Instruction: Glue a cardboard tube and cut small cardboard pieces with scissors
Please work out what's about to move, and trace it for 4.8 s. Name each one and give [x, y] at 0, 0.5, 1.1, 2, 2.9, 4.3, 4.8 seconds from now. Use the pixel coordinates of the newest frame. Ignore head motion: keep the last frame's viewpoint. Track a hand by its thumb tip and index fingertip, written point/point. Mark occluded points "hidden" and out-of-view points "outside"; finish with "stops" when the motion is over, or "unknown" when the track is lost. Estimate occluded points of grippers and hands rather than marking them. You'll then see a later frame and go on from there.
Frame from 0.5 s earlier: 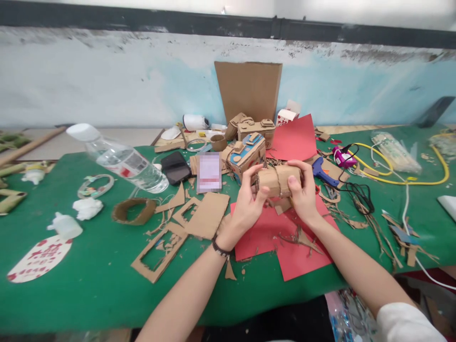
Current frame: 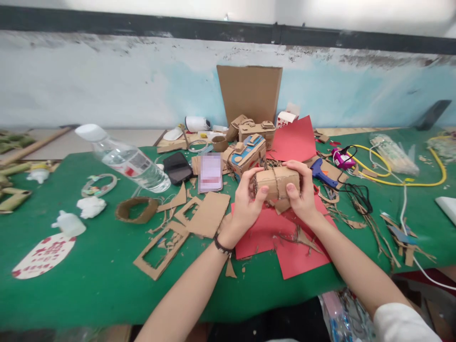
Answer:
brown cardboard tube: [277, 183] [275, 182] [291, 174] [285, 177] [281, 177] [272, 186] [271, 182]
left hand: [267, 187]/[262, 170] [261, 184]/[259, 170] [272, 187]/[270, 175] [281, 194]/[270, 172] [276, 189]/[263, 170] [281, 197]/[264, 168] [282, 195]/[258, 165]
right hand: [286, 185]/[288, 167] [282, 184]/[283, 164] [299, 169]/[306, 152] [298, 169]/[295, 155] [297, 170]/[289, 156] [265, 217]/[269, 181] [262, 205]/[272, 164]

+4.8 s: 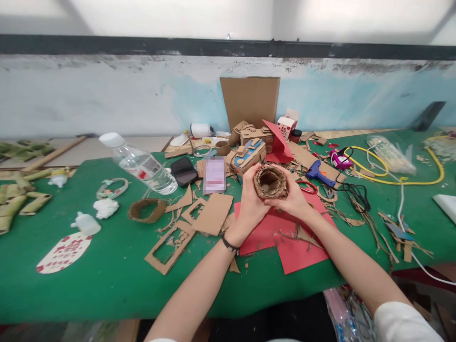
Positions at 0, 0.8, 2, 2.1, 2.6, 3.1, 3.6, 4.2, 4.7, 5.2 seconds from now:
brown cardboard tube: [271, 181] [279, 174] [275, 175] [270, 178] [274, 177] [275, 178] [274, 179] [270, 183] stops
right hand: [263, 203]/[271, 165] [277, 186]/[283, 156] [268, 187]/[278, 158] [267, 193]/[274, 160] [270, 187]/[278, 160] [274, 190]/[280, 159] [266, 195]/[276, 161] [264, 203]/[268, 166] stops

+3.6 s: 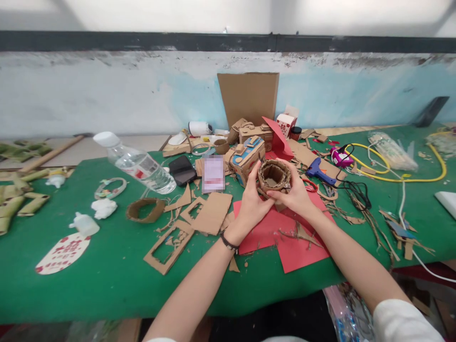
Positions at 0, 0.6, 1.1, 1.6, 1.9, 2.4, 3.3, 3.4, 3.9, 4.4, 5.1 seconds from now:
left hand: [278, 192]/[260, 162] [277, 193]/[257, 168] [280, 192]/[256, 162] [275, 190]/[257, 163] [279, 192]/[255, 162] [280, 196]/[262, 165] [283, 194]/[261, 165] [283, 196]/[264, 167] [278, 192]/[265, 169] [276, 187]/[258, 169] [266, 180]/[255, 166]
right hand: [265, 194]/[276, 160] [264, 202]/[267, 164] [264, 201]/[270, 163] [262, 202]/[269, 162] [269, 193]/[277, 158] [268, 193]/[272, 166] [293, 168]/[292, 147] [295, 162]/[293, 147] [296, 160]/[282, 151] [294, 159]/[286, 151] [322, 177]/[324, 170]

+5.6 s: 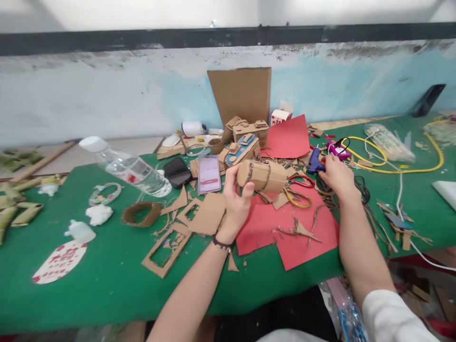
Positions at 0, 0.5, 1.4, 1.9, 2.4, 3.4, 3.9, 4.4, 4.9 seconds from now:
brown cardboard tube: [262, 176] [260, 173] [272, 176] [279, 168] [277, 178] [268, 170] [269, 169] [268, 172] [268, 173]
left hand: [251, 182]/[245, 166] [236, 175]/[241, 163] [250, 170]/[261, 163] [273, 186]/[261, 176] [287, 205]/[263, 160] [273, 193]/[250, 156] [273, 191]/[251, 155] [276, 198]/[254, 155] [276, 199]/[253, 157]
right hand: [320, 170]/[323, 162] [283, 177]/[279, 150] [273, 200]/[273, 157] [296, 153]/[285, 146] [283, 163]/[275, 147] [280, 188]/[279, 149] [275, 191]/[280, 150] [274, 202]/[282, 152] [274, 203]/[281, 153]

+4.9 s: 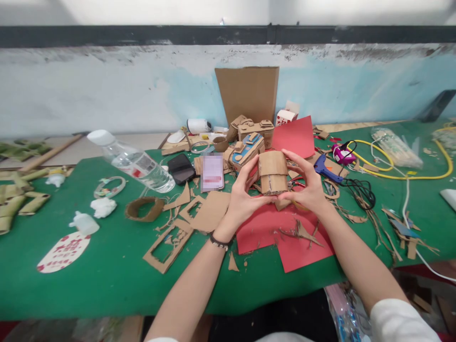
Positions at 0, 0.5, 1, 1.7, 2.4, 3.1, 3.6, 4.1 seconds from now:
brown cardboard tube: [273, 173] [273, 174] [274, 173] [274, 173] [273, 170] [269, 168] [286, 166] [285, 171]
left hand: [280, 200]/[259, 156] [278, 199]/[258, 159] [277, 197]/[259, 158] [275, 194]/[258, 160] [272, 187]/[259, 167] [264, 184]/[257, 170] [266, 186]/[257, 157] [279, 192]/[265, 162]
right hand: [278, 204]/[287, 154] [278, 203]/[287, 155] [276, 200]/[287, 156] [273, 200]/[285, 158] [274, 191]/[286, 162] [278, 185]/[278, 171] [298, 158]/[295, 154] [289, 161]/[280, 163]

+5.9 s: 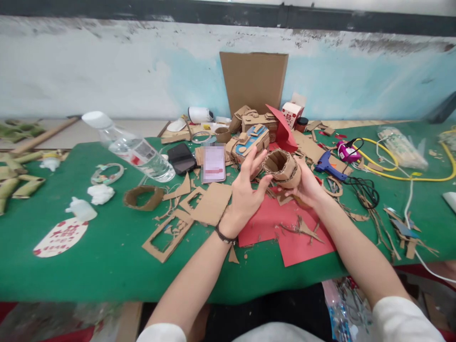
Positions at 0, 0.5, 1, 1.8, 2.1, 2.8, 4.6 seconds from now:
brown cardboard tube: [283, 169] [309, 159] [306, 160] [307, 160] [307, 161] [318, 158] [283, 177]
left hand: [273, 179]/[257, 148] [242, 156]/[238, 140] [251, 159]/[248, 163] [263, 166]/[258, 160] [261, 163]/[258, 159] [266, 165]/[260, 169] [276, 183]/[267, 154]
right hand: [293, 155]/[273, 166] [310, 151]/[293, 154] [308, 150]/[291, 157] [309, 150]/[292, 156] [309, 150]/[291, 157] [308, 151]/[292, 156] [276, 174]/[270, 179]

